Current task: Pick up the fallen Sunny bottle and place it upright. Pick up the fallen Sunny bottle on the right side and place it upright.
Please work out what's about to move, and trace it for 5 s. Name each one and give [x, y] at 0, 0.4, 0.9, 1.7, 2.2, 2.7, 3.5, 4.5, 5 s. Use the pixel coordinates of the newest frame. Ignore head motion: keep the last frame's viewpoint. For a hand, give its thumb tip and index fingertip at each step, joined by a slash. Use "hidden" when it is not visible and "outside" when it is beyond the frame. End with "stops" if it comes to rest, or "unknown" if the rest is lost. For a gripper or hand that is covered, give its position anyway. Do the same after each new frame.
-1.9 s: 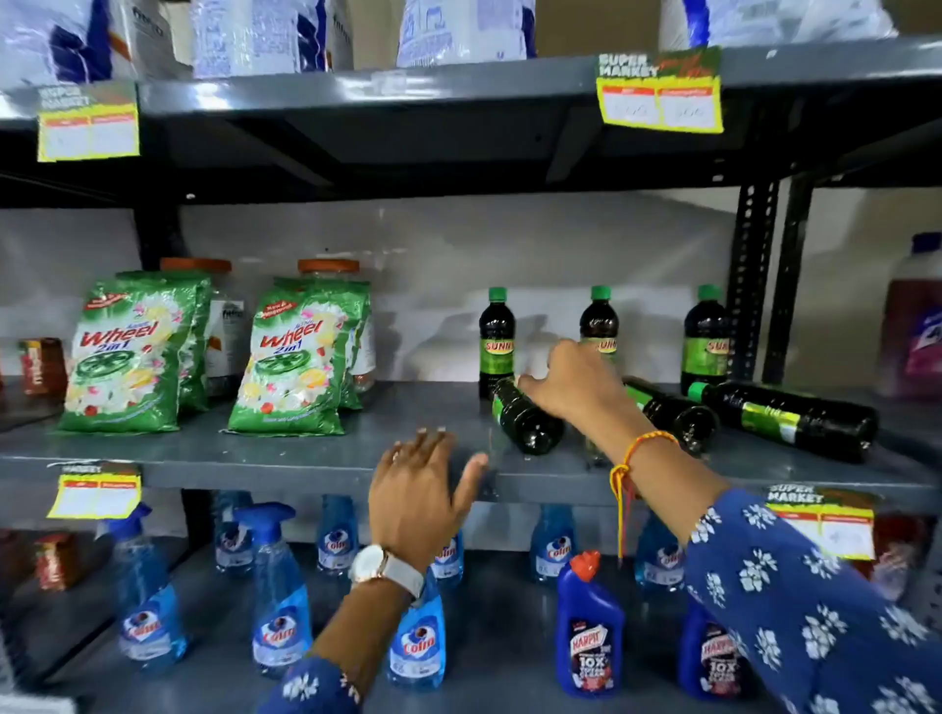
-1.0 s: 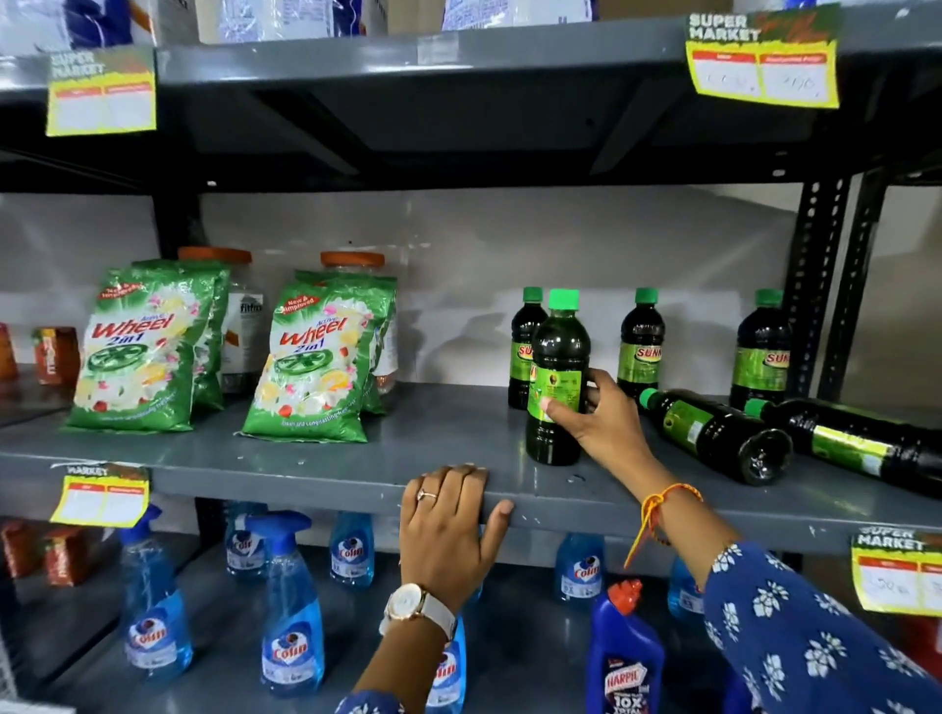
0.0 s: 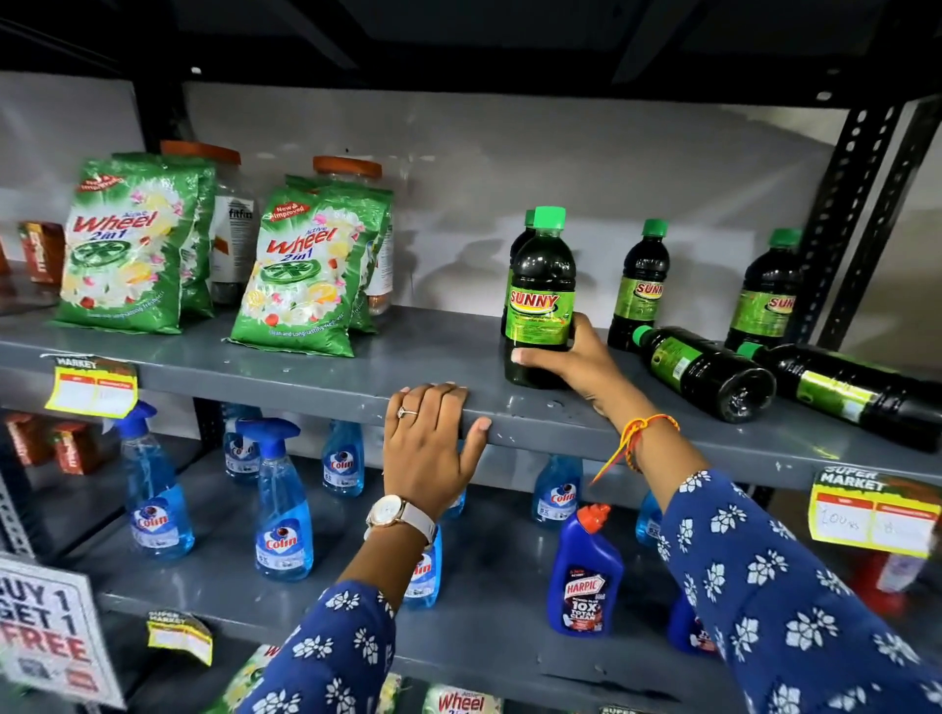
dark Sunny bottle with green cap: [702, 372] [702, 372] [702, 372] [702, 372] [690, 365] [691, 318] [683, 317] [722, 338] [716, 336]
left hand: [478, 412]/[458, 401] [478, 414]/[458, 402] [479, 415]/[459, 404] [517, 419]/[486, 390] [670, 409]/[629, 430] [670, 405]/[632, 420] [670, 405]/[630, 417] [658, 407]/[636, 419] [659, 411]/[634, 416]
right hand: [514, 357]/[543, 324] [516, 358]/[533, 326] [518, 375]/[532, 339] [593, 320]/[619, 304] [669, 363]/[704, 338] [673, 347]/[694, 329] [659, 376]/[685, 338] [693, 408]/[717, 373] [694, 406]/[706, 366]

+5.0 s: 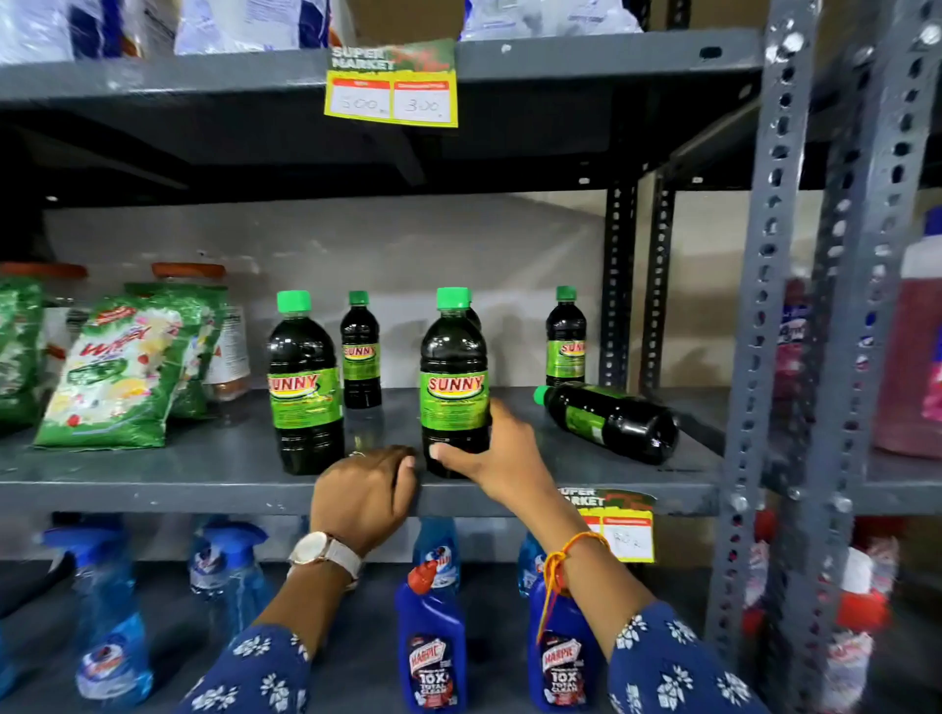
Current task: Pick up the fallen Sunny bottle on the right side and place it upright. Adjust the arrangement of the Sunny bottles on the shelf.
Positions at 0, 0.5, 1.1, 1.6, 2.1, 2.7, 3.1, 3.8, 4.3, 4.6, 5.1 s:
dark Sunny bottle with green cap: [608, 421] [599, 411] [591, 369] [593, 369] [586, 370] [592, 374] [597, 379] stops
left hand: [410, 459]/[407, 467] [575, 466]/[569, 455] [560, 463]/[565, 469] [557, 465]/[561, 467] [552, 464]/[561, 468] [552, 461]/[554, 473] [552, 463]/[541, 479] [558, 465]/[556, 464] [362, 416]/[325, 370] [333, 425]/[229, 404] [338, 428]/[284, 428]
right hand: [430, 451]/[455, 412] [569, 429]/[589, 401] [568, 378]/[580, 368] [562, 415]/[590, 385] [568, 414]/[603, 384] [574, 425]/[602, 383] [583, 438]/[607, 393] [582, 440]/[608, 393] [579, 405]/[633, 347] [405, 465]/[476, 412] [416, 463]/[480, 422]

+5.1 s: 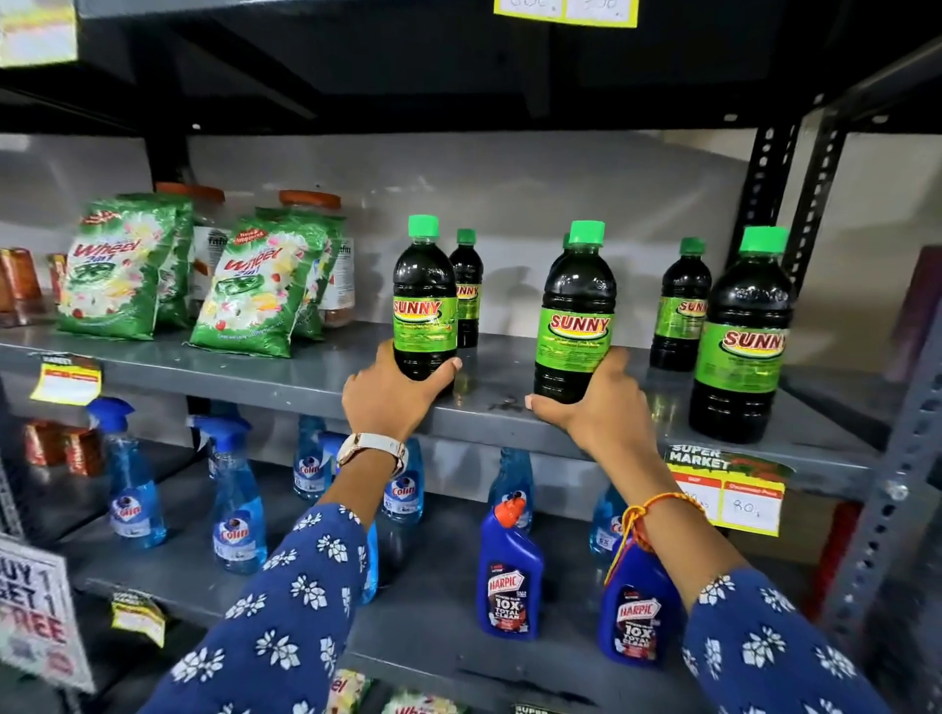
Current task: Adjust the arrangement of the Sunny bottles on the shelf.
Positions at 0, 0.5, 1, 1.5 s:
left hand: [455, 356]/[401, 352] [460, 344]/[368, 312] [616, 369]/[530, 333] [609, 366]/[533, 339]
right hand: [528, 400]/[596, 368] [583, 372]/[680, 303] [699, 423]/[716, 372] [695, 417]/[726, 384]

